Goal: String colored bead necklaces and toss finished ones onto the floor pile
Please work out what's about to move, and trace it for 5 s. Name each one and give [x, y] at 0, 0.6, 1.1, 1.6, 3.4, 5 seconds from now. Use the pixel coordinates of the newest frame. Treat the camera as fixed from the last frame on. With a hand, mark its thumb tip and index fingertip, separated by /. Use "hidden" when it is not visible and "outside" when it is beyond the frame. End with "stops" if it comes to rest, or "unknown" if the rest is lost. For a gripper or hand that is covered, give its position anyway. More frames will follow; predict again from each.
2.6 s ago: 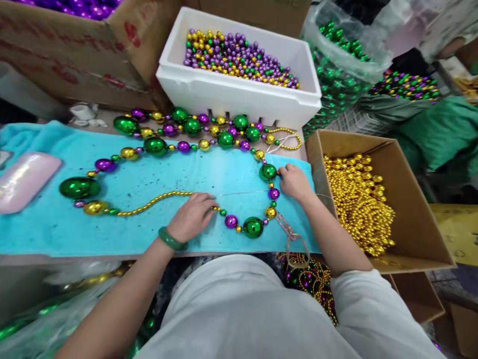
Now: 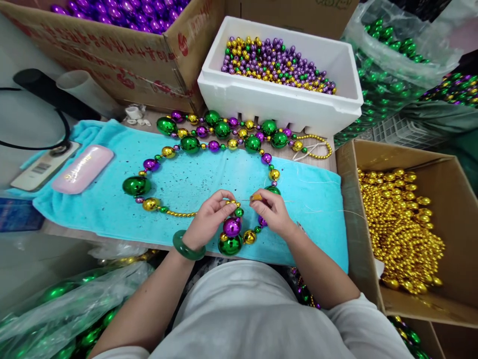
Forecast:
green, purple and gold bead necklace: [205, 192] [206, 193] [206, 193] [205, 193] [219, 186] outside
pink lighter: [258, 198] [251, 210] [248, 209] [248, 209] [289, 198] [289, 198]
left hand: [239, 205]/[234, 202] [235, 203]/[234, 201] [237, 204]/[236, 202] [237, 205]/[235, 203] [197, 203]/[196, 203] unknown
right hand: [250, 201]/[252, 207] [249, 198]/[247, 214] [247, 199]/[246, 216] [247, 200]/[248, 216] [243, 196]/[234, 170] outside

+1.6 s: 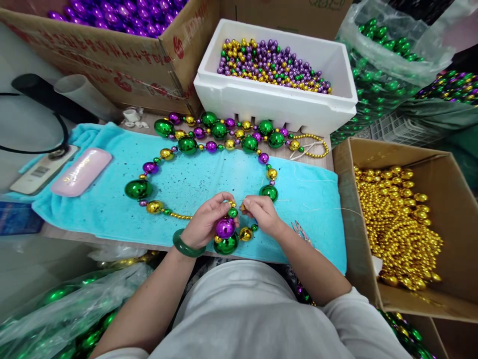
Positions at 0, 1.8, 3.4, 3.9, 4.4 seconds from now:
green, purple and gold bead necklace: [202, 193] [213, 185] outside hidden hidden
pink lighter: [246, 208] [286, 198] stops
thread snips with cord loop: [300, 231] [300, 231] [300, 231] [302, 236] [305, 240]
left hand: [234, 204]/[232, 202] [192, 202]/[192, 203] unknown
right hand: [244, 200]/[245, 216] [238, 195]/[228, 170] outside outside [309, 247]/[311, 241]

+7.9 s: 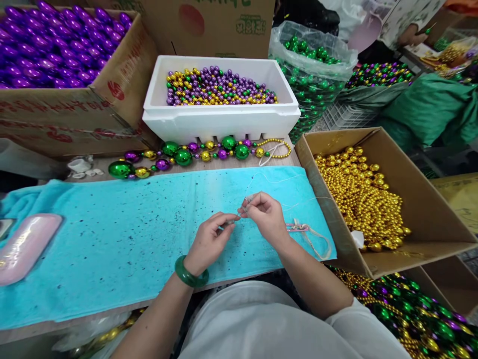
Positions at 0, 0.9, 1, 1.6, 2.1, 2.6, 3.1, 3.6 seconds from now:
thin white thread: [261, 189] [266, 184] [280, 180] hidden hidden hidden hidden hidden
left hand: [234, 225]/[240, 219] [233, 223]/[243, 215] [233, 220]/[242, 213] [225, 194]/[232, 192] [229, 201]/[234, 195] [283, 201]/[280, 197] [378, 241]/[376, 248] [342, 221]/[335, 225]
right hand: [247, 209]/[251, 210] [250, 195]/[250, 198] [256, 187]/[256, 189] [455, 122]/[461, 127] [289, 186]/[288, 186] [425, 212]/[423, 213] [374, 194]/[380, 193] [364, 238]/[369, 240]

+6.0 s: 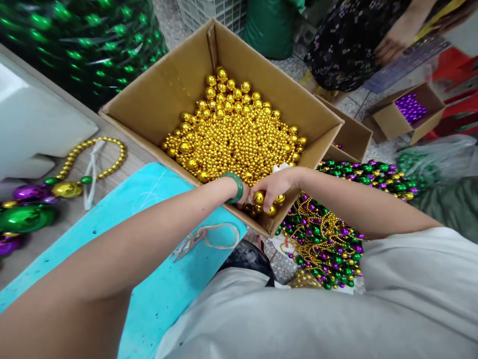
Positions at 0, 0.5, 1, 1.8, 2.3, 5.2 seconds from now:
handful of large gold beads: [266, 202] [275, 175] [279, 162] [22, 297] [2, 307] hidden
handful of large gold beads: hidden hidden hidden outside [13, 318] hidden
crumpled white tissue: [282, 170] [282, 170] [282, 184] [276, 191] stops
left hand: [239, 208]/[246, 206] [256, 215]/[270, 208] [266, 213]/[271, 206] outside [33, 318]/outside unknown
right hand: [266, 214]/[254, 208] [270, 181]/[259, 170] [274, 168]/[266, 154] outside outside unknown

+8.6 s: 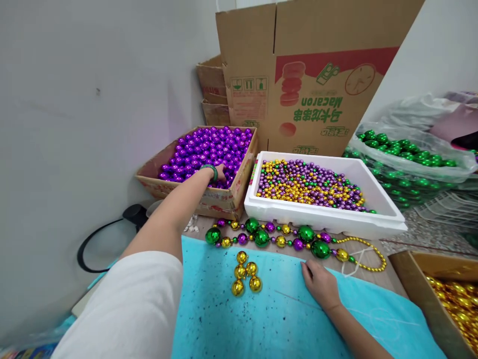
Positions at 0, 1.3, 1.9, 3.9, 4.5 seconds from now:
handful of large purple beads: hidden hidden [214, 192] [227, 275] [227, 275]

